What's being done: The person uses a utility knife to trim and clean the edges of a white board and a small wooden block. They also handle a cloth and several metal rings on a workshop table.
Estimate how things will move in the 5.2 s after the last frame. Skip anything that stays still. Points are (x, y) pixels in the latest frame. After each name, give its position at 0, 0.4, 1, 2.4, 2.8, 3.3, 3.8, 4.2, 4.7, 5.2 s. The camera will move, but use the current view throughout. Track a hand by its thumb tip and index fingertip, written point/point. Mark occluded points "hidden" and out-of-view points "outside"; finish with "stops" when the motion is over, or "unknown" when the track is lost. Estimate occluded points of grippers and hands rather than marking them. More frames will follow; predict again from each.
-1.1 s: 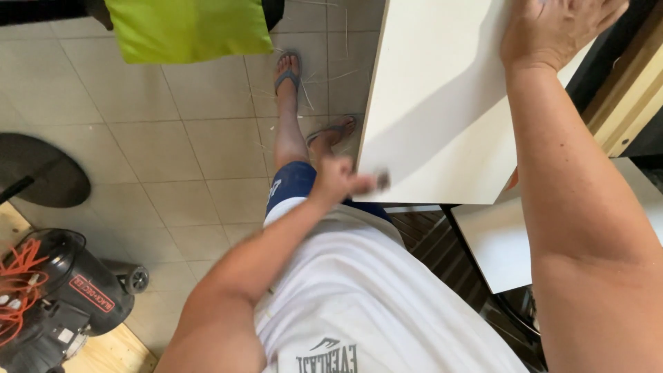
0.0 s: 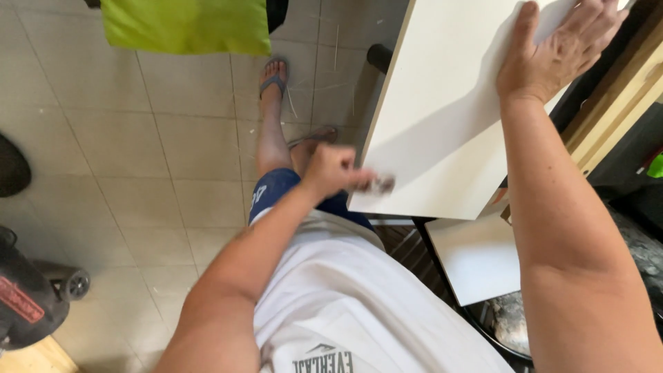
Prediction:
small worn sanding block: (374, 184) (368, 200) (417, 39) outside outside outside outside outside outside outside
white rectangular board: (471, 83) (491, 51) (492, 51) (501, 49) (491, 59) (488, 62) (482, 61) (497, 51) (499, 50) (514, 40)
left hand: (375, 170)/(341, 168) (370, 186)/(338, 182) (415, 37)/(376, 40) outside outside outside outside outside outside outside
right hand: (535, 2)/outside outside (509, 14)/outside (512, 18)/outside (513, 14)/outside (508, 18)/outside (504, 20)/outside (509, 19)/outside (507, 22)/outside (526, 14)/outside

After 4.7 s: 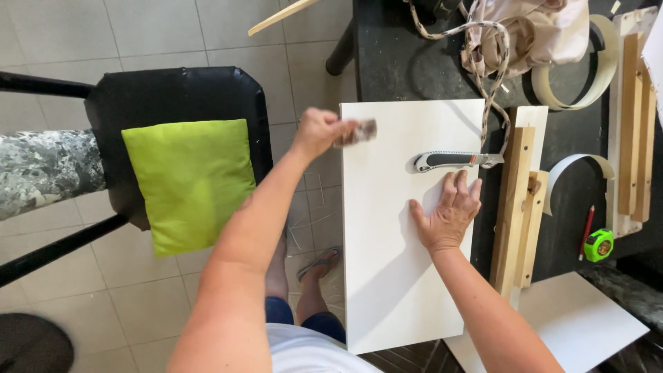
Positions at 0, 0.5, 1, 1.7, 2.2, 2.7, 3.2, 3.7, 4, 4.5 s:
small worn sanding block: (355, 133) (357, 112) (355, 271) (339, 347) (339, 366) (341, 300) (341, 120) (390, 68) stops
black and silver utility knife: (455, 160) (455, 160) (455, 160) (455, 160) (455, 160) (455, 160) (455, 160) (455, 160) (460, 144) (454, 153)
white rectangular board: (408, 223) (410, 222) (407, 206) hidden hidden hidden (406, 226) (400, 215) (400, 215) (400, 229)
left hand: (358, 124)/(330, 140) (352, 100)/(334, 122) (358, 260)/(332, 269) (339, 337)/(316, 335) (343, 364)/(320, 360) (347, 284)/(317, 287) (334, 97)/(319, 118) (363, 93)/(356, 82) (317, 221)/(315, 221) (347, 248)/(344, 248)

